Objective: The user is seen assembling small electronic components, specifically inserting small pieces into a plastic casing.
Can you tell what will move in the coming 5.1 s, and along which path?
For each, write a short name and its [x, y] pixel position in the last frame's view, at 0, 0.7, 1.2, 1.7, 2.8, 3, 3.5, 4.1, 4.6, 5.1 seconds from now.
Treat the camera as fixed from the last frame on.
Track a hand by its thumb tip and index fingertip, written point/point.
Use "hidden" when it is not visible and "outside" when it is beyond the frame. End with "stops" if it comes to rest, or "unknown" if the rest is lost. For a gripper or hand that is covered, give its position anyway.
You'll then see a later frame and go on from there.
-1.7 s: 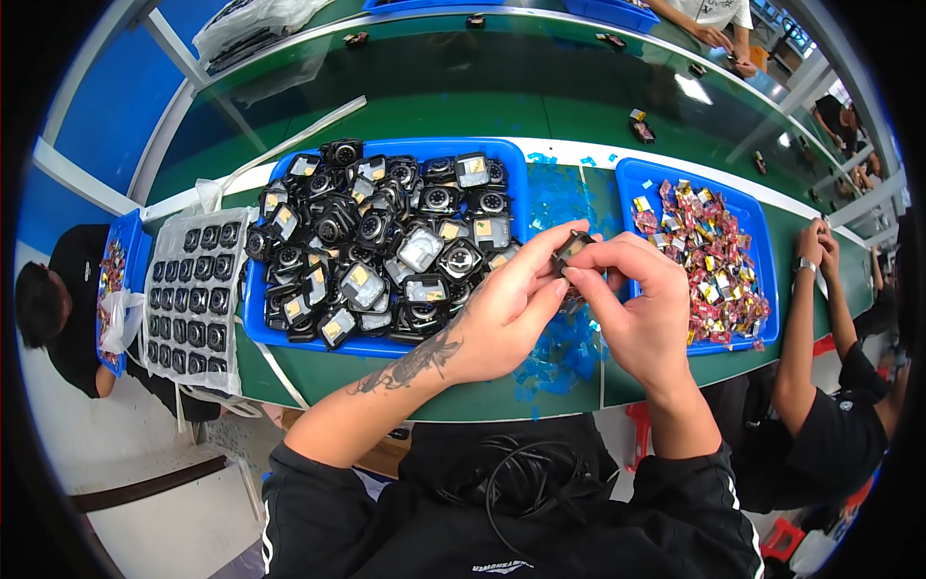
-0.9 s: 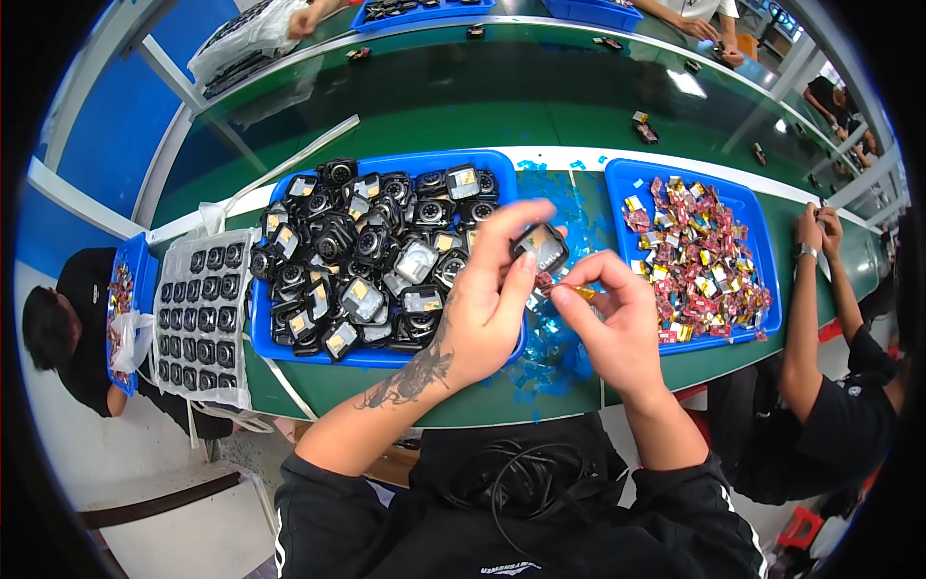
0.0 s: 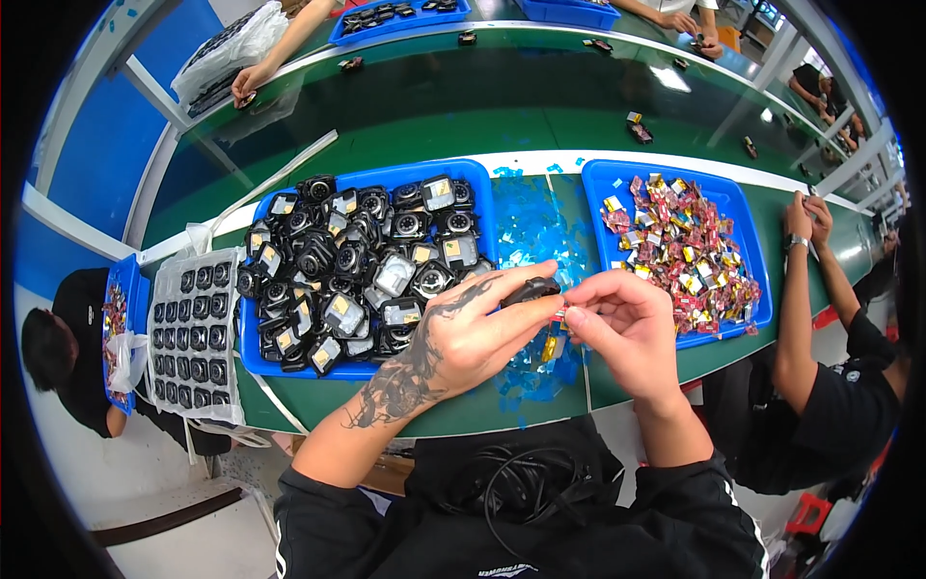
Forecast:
black plastic casing: [532, 292] [533, 288] [543, 292] [539, 275] [588, 135] stops
red circuit board with battery: [558, 327] [547, 294] [549, 297] [537, 278] [580, 126] stops
black plastic casing: hidden hidden hidden hidden [502, 273] [495, 275] [486, 257] [524, 275] [527, 281] [528, 285]
left hand: [536, 314]/[555, 294] [548, 318]/[554, 259] [547, 321]/[558, 251] [520, 285]/[509, 223] [499, 262]/[496, 232] [482, 259]/[503, 243] [497, 268]/[499, 223] [554, 329]/[554, 313] stops
right hand: [570, 316]/[570, 299] [568, 306]/[587, 276] [570, 311]/[592, 276] [557, 277]/[568, 233] [526, 269]/[523, 269] [597, 249]/[602, 240] [696, 207]/[698, 205] [578, 312]/[582, 306] [574, 304]/[573, 307] [572, 292]/[574, 300]

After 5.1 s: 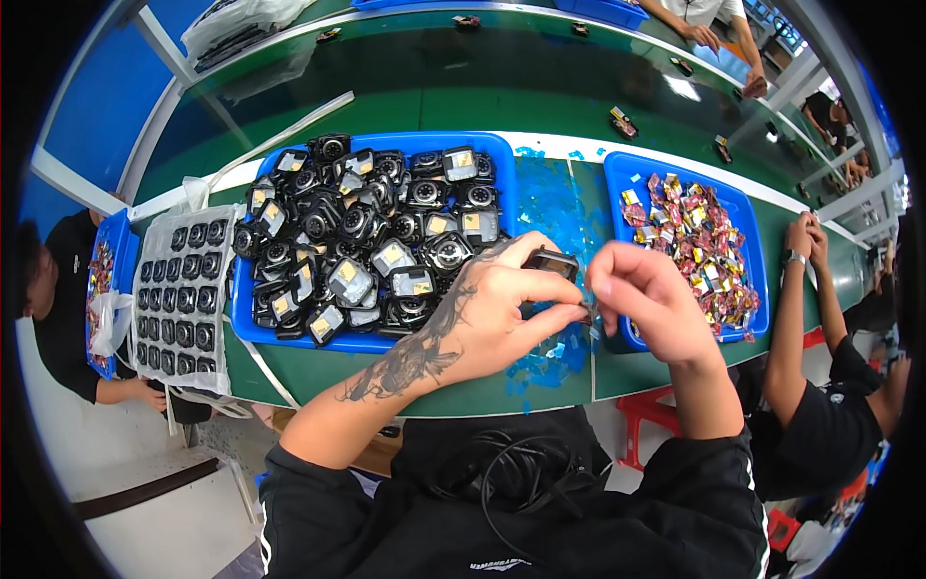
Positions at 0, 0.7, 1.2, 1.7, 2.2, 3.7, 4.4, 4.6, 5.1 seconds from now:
black plastic casing: [551, 266] [555, 242] [568, 242] [569, 246] [554, 234] [575, 270] [578, 273] [572, 271] [560, 112]
red circuit board with battery: [590, 318] [603, 273] [572, 280] [566, 289] [575, 266] [587, 300] [583, 305] [570, 299] [547, 116]
left hand: [568, 318]/[574, 302] [552, 275]/[568, 218] [558, 283]/[570, 216] [553, 285]/[569, 225] [548, 261]/[554, 197] [571, 301]/[589, 245] [574, 300]/[595, 248] [566, 290]/[582, 241] [424, 313]/[434, 293]
right hand: [596, 279]/[596, 287] [598, 275]/[595, 257] [575, 272]/[577, 254] [572, 267]/[576, 262] [592, 283]/[603, 259] [586, 284]/[612, 273] [579, 291]/[603, 256] [576, 291]/[599, 255] [562, 131]/[573, 110]

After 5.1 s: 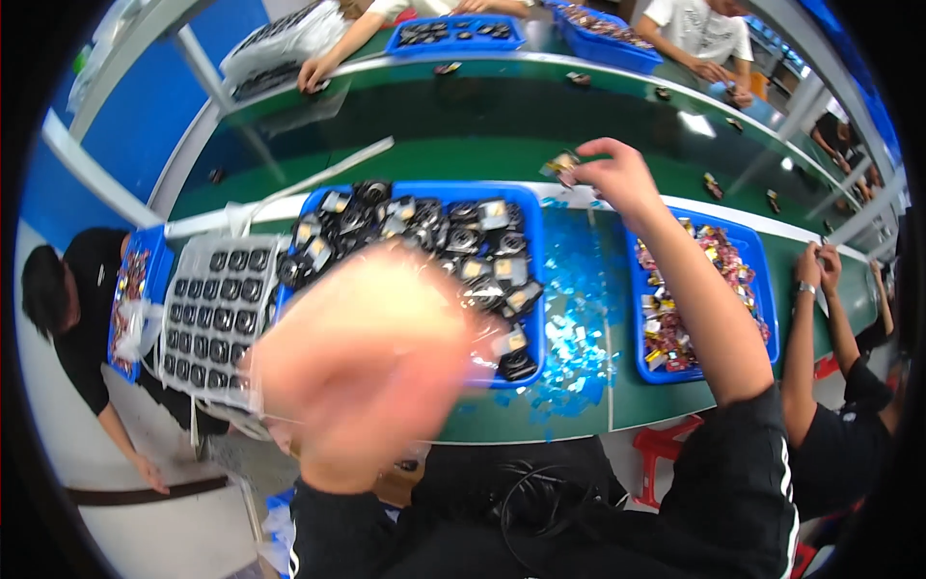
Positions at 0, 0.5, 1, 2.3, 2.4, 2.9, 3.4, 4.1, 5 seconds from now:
black plastic casing: [567, 164] [566, 140] [616, 164] stops
red circuit board with battery: [556, 168] [555, 142] [602, 154] stops
black plastic casing: hidden hidden hidden [570, 298] [561, 287] [553, 291] [565, 309] [584, 289] [589, 298]
red circuit board with battery: hidden hidden hidden [607, 332] [602, 315] [586, 304] [596, 319] [585, 318] [589, 329]
right hand: [570, 178]/[580, 156] [556, 144]/[562, 137] [450, 322]/[457, 303] [612, 323]/[611, 298] [603, 304]/[611, 289] [594, 298]/[610, 299] [606, 320]/[599, 300] [587, 310]/[589, 294] [597, 316]/[600, 309]

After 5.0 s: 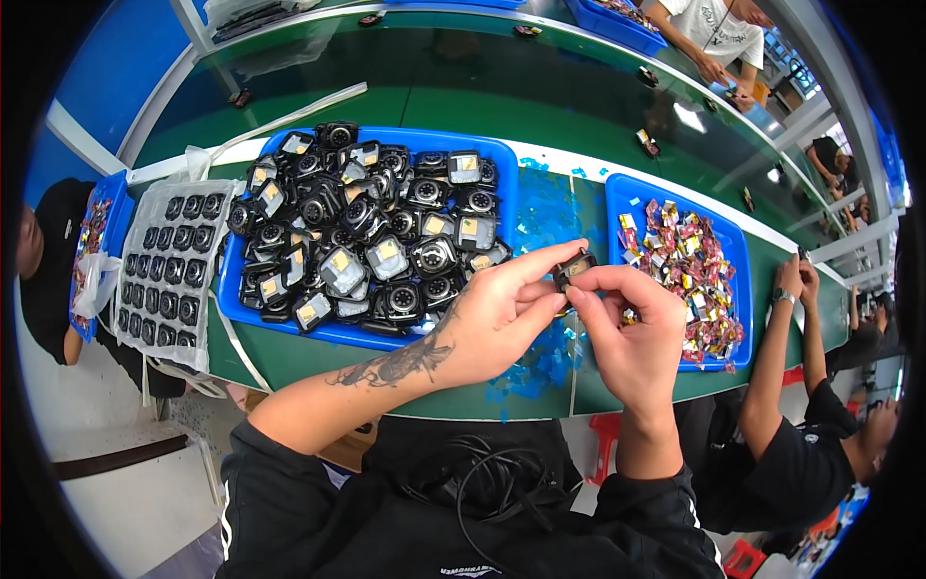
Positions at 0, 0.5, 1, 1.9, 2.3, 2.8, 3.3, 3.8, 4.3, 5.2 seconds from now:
black plastic casing: [573, 271] [575, 273] [568, 260] [565, 295] [571, 283] [568, 287] [554, 115] [610, 127] stops
red circuit board with battery: [570, 304] [570, 309] [576, 302] [578, 323] [570, 309] [567, 311] [541, 118] [600, 119] stops
black plastic casing: hidden hidden hidden hidden hidden hidden hidden [519, 226] [538, 255] [516, 224]
left hand: [555, 305]/[576, 248] [551, 310]/[576, 257] [548, 287]/[574, 238] [555, 325]/[564, 313] [558, 320]/[581, 282] [549, 311]/[584, 252] [443, 273]/[432, 229] [511, 242]/[514, 187] [532, 266]/[534, 245] [543, 281]/[556, 248]
right hand: [579, 292]/[583, 284] [576, 295]/[585, 293] [590, 316]/[606, 281] [590, 328]/[600, 305] [583, 305]/[608, 285] [571, 304]/[597, 275] [561, 132]/[571, 113] [545, 196]/[519, 204] [546, 277]/[548, 269] [647, 251]/[655, 249]

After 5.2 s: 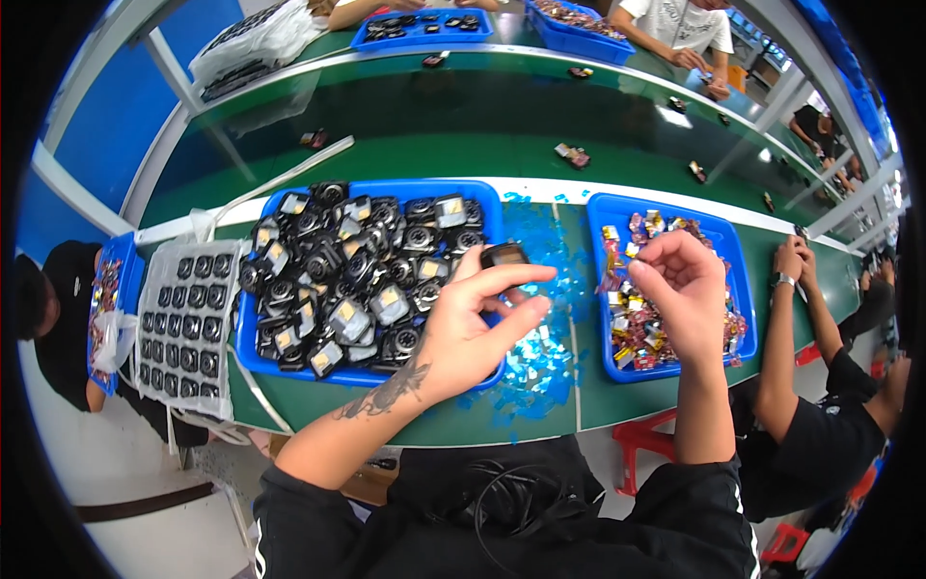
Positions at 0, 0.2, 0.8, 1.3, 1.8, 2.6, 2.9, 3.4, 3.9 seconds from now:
black plastic casing: [503, 259] [537, 285] [525, 282] [533, 295] [527, 291] [548, 285] [557, 285] [557, 289] [558, 297]
red circuit board with battery: [615, 275] [573, 337] [560, 307] [561, 321] [558, 302] [549, 315] [553, 318] [550, 328] [562, 336]
left hand: [534, 309]/[544, 276] [561, 344]/[563, 319] [548, 325]/[546, 315] [553, 333]/[551, 325] [552, 321]/[551, 322] [535, 314]/[541, 257] [540, 317]/[552, 270] [539, 320]/[553, 273] [546, 323]/[552, 269]
right hand: [631, 266]/[639, 262] [583, 302]/[590, 293] [565, 319]/[570, 309] [568, 316]/[579, 312] [583, 309]/[576, 292] [559, 309]/[560, 290] [559, 307]/[561, 297] [558, 311]/[562, 302] [565, 307]/[593, 294]

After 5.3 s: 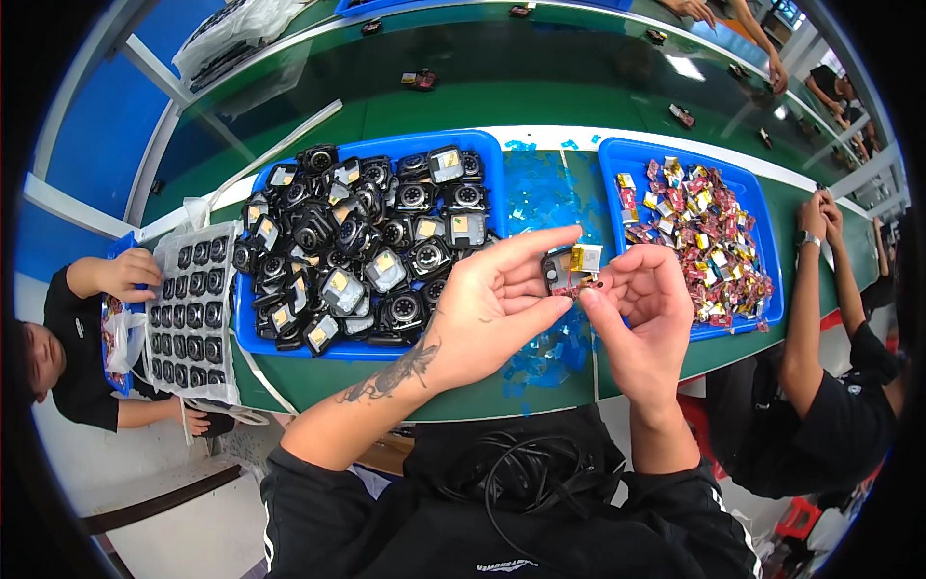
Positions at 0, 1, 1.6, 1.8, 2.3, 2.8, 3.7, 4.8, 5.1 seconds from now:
black plastic casing: [563, 269] [567, 172] [556, 90] [601, 89] stops
red circuit board with battery: [583, 271] [568, 182] [595, 106] [602, 80] stops
black plastic casing: hidden hidden [473, 215] [494, 227] [532, 257] [523, 262] [519, 250] [518, 236] [513, 235]
red circuit board with battery: hidden hidden hidden hidden hidden hidden [660, 177] [578, 270] [570, 269]
left hand: [566, 306]/[573, 244] [495, 237]/[483, 186] [463, 250]/[459, 229] [488, 256]/[504, 244] [524, 273]/[525, 236] [531, 268]/[540, 254] [529, 253]/[534, 218] [558, 296]/[555, 274] [555, 277]/[551, 274]
right hand: [584, 293]/[614, 264] [596, 183]/[599, 145] [550, 103]/[559, 98] [532, 232]/[511, 232] [554, 254]/[553, 240] [669, 191]/[673, 179] [656, 186]/[670, 184] [578, 268]/[582, 258] [579, 268]/[584, 259]

